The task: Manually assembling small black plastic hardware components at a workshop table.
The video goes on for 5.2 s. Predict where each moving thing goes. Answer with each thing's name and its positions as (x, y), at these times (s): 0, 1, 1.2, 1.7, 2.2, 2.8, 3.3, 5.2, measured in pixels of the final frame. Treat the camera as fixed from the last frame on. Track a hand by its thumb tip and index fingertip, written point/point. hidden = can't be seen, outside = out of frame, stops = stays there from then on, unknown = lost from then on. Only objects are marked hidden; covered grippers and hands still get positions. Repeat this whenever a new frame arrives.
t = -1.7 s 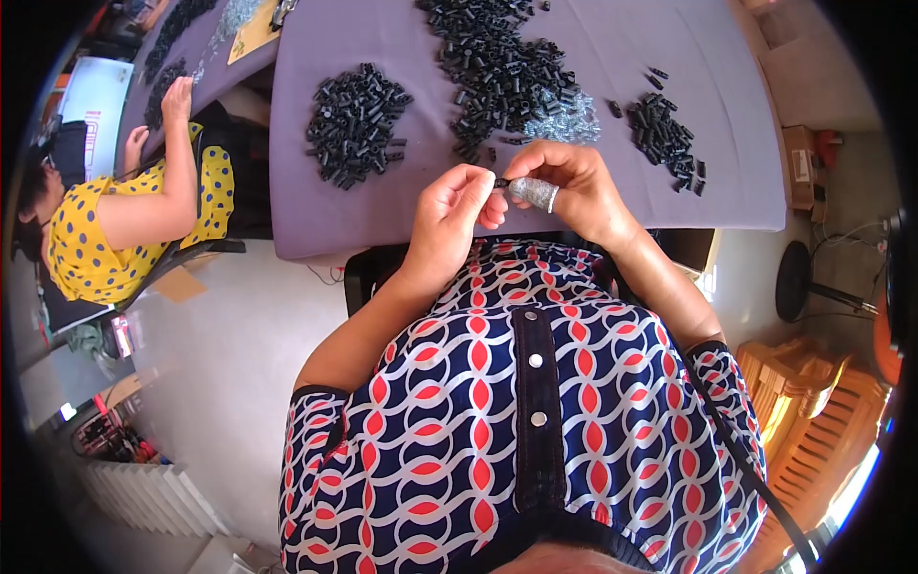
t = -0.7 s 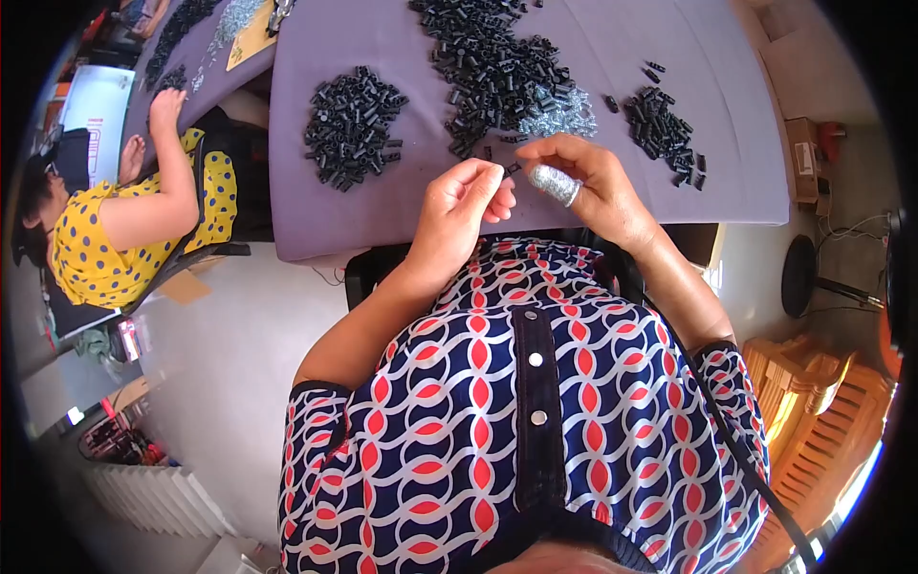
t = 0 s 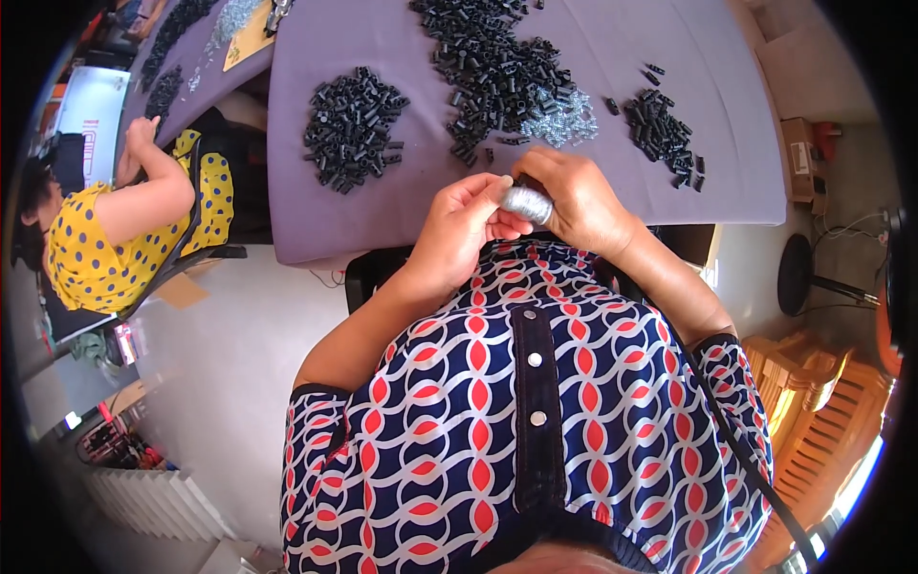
small black plastic clip: (514, 184) (525, 200) (524, 209) hidden hidden hidden hidden hidden
left hand: (501, 181)/(519, 193) (513, 190)/(538, 195) (512, 195)/(535, 200) (384, 169)/(386, 156) (393, 174)/(393, 158) (389, 171)/(390, 155) (389, 165)/(388, 155) (529, 168)/(528, 162)
right hand: (516, 199)/(520, 179) (528, 222)/(511, 177) (534, 217)/(512, 185) (638, 146)/(640, 110) (592, 189)/(567, 159) (572, 191)/(558, 169) (575, 185)/(556, 162) (553, 176)/(546, 153)

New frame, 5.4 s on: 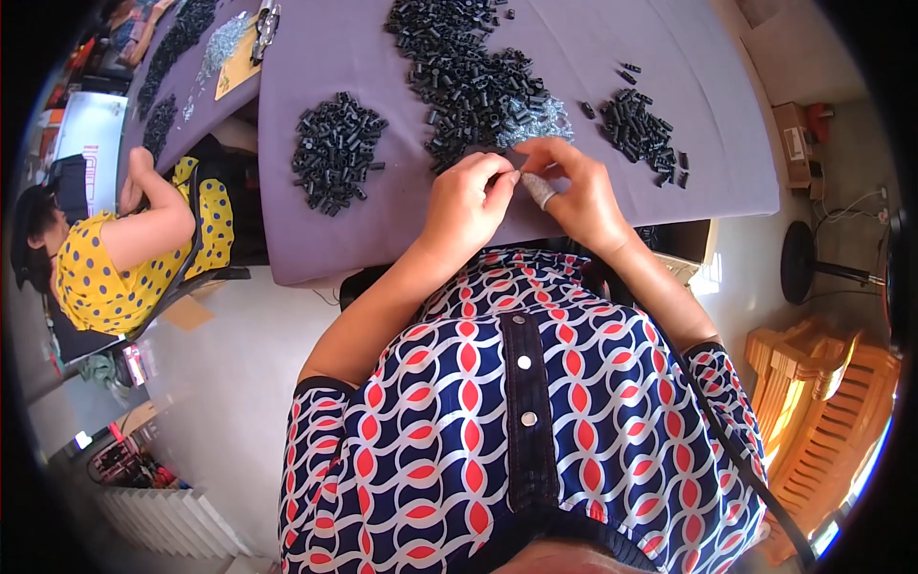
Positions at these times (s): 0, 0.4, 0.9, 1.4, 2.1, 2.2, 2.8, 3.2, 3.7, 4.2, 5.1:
small black plastic housing: (515, 174) (517, 173) (514, 177) hidden hidden hidden hidden hidden (496, 179) (499, 217) (477, 212)
left hand: (509, 173)/(507, 170) (510, 175)/(509, 168) (512, 183)/(509, 178) (511, 184)/(513, 176) (509, 198)/(510, 191) (506, 196)/(506, 190) (510, 197)/(505, 193) (510, 181)/(501, 180) (484, 185)/(499, 161) (486, 216)/(495, 204) (467, 209)/(482, 216)
right hand: (532, 181)/(522, 149) (526, 170)/(516, 148) (527, 181)/(518, 148) (531, 174)/(522, 181) (524, 195)/(522, 188) (522, 191)/(520, 186) (520, 196)/(514, 182) (540, 161)/(537, 149) (544, 177)/(541, 166) (516, 225)/(511, 202) (479, 229)/(474, 213)

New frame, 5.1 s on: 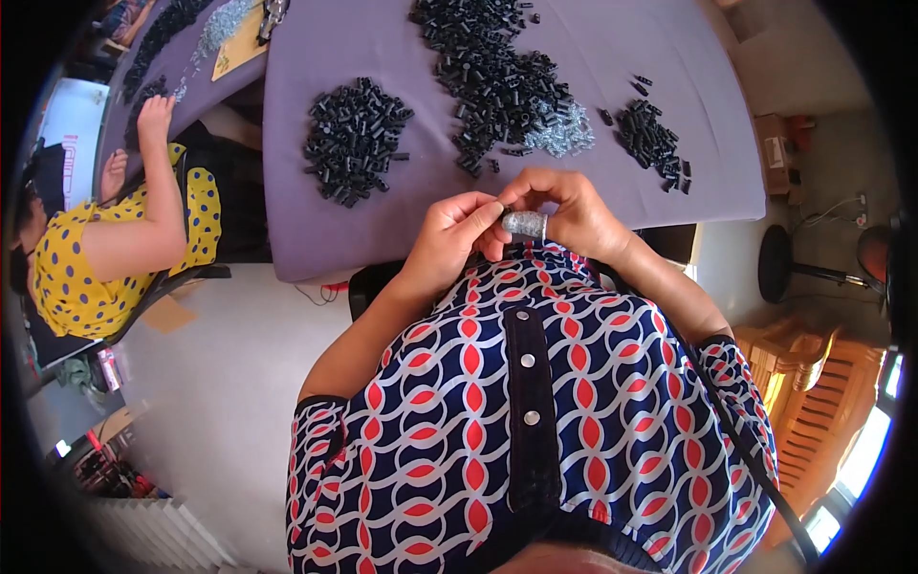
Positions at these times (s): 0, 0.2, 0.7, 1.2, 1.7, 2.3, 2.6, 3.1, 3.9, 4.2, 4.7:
small black plastic housing: (505, 208) (504, 204) (456, 189) (468, 179) (483, 172) (500, 173) (508, 184) (521, 200) (516, 176) stops
small black plastic insert: (493, 165) (493, 165) (487, 163) (487, 166) (494, 171) (507, 171) (511, 181) (524, 196) (521, 171) stops
left hand: (493, 204)/(506, 212) (491, 201)/(503, 206) (443, 191)/(455, 189) (456, 181)/(466, 181) (470, 174)/(478, 171) (488, 177)/(494, 172) (504, 191)/(508, 192) (509, 192)/(523, 202) (514, 191)/(510, 189) stops
right hand: (510, 224)/(504, 208) (508, 218)/(505, 202) (515, 174)/(492, 158) (498, 173)/(488, 160) (509, 176)/(499, 162) (521, 179)/(517, 164) (536, 181)/(523, 173) (576, 191)/(543, 189) (547, 167)/(523, 138) (531, 180)/(516, 150) (533, 192)/(503, 136)

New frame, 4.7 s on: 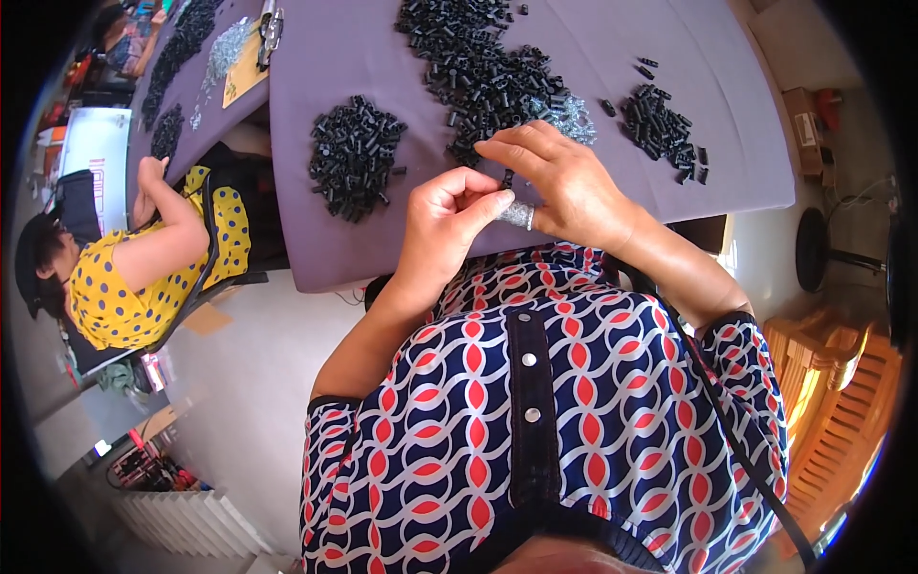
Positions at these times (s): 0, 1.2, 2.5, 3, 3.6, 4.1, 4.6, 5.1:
small black plastic housing: hidden hidden (426, 175) (482, 196) (513, 228) (511, 230) (490, 200) (485, 200)
left hand: (505, 194)/(500, 194) (412, 165)/(407, 153) (427, 180)/(427, 162) (475, 203)/(479, 173) (506, 236)/(509, 192) (507, 236)/(507, 200) (481, 206)/(485, 200) (478, 207)/(482, 202)
right hand: (529, 197)/(487, 144) (614, 134)/(614, 94) (546, 182)/(540, 171) (529, 197)/(517, 183) (527, 229)/(519, 217) (519, 238)/(518, 230) (535, 165)/(523, 153) (541, 169)/(537, 161)

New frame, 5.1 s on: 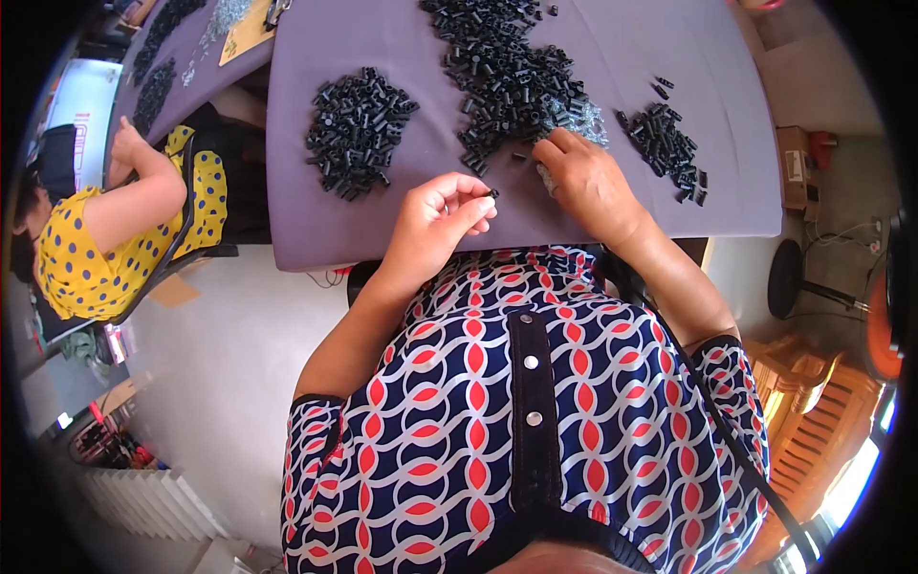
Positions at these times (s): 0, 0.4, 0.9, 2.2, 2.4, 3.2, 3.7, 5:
small black plastic housing: (492, 194) (510, 190) (518, 199) (522, 186) (529, 197) (533, 221) (628, 154) hidden
small black plastic insert: hidden (519, 185) (521, 195) (525, 184) (531, 193) (534, 220) (630, 151) hidden
left hand: (485, 201)/(488, 195) (502, 198)/(505, 194) (504, 197)/(513, 202) (511, 199)/(517, 190) (516, 196)/(524, 192) (517, 213)/(534, 215) (426, 171)/(428, 157) (406, 194)/(406, 181)
right hand: (551, 171)/(548, 162) (533, 191)/(522, 177) (553, 204)/(536, 190) (519, 210)/(503, 164) (516, 218)/(504, 164) (510, 236)/(502, 187) (613, 161)/(618, 119) (570, 191)/(553, 160)

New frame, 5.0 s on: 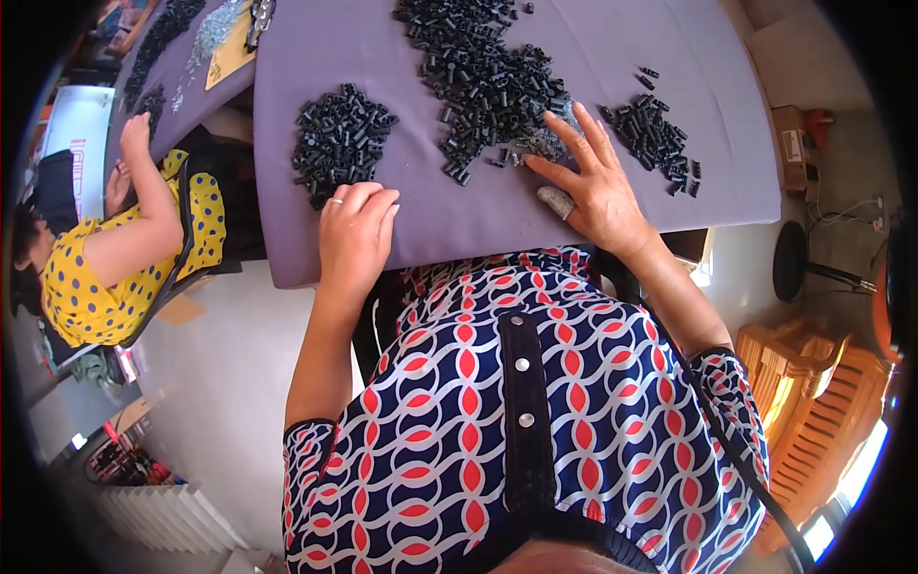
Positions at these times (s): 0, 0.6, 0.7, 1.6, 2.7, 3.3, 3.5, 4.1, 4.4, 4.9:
small black plastic housing: hidden hidden hidden hidden (496, 204) (485, 201) (482, 200) (473, 201) stops
left hand: (393, 206)/(392, 194) (392, 213)/(393, 200) (391, 214)/(392, 201) (426, 205)/(426, 193) (482, 210)/(487, 199) (466, 206)/(470, 195) (477, 202)/(476, 191) (417, 203)/(412, 186) (380, 198)/(381, 183) (325, 203)/(310, 185)
right hand: (557, 191)/(538, 161) (564, 195)/(544, 174) (565, 191)/(546, 170) (553, 157)/(539, 143) (521, 209)/(521, 196) (543, 205)/(528, 189) (529, 193)/(532, 189) (576, 180)/(574, 167) (581, 180)/(578, 169) (589, 179)/(585, 166)

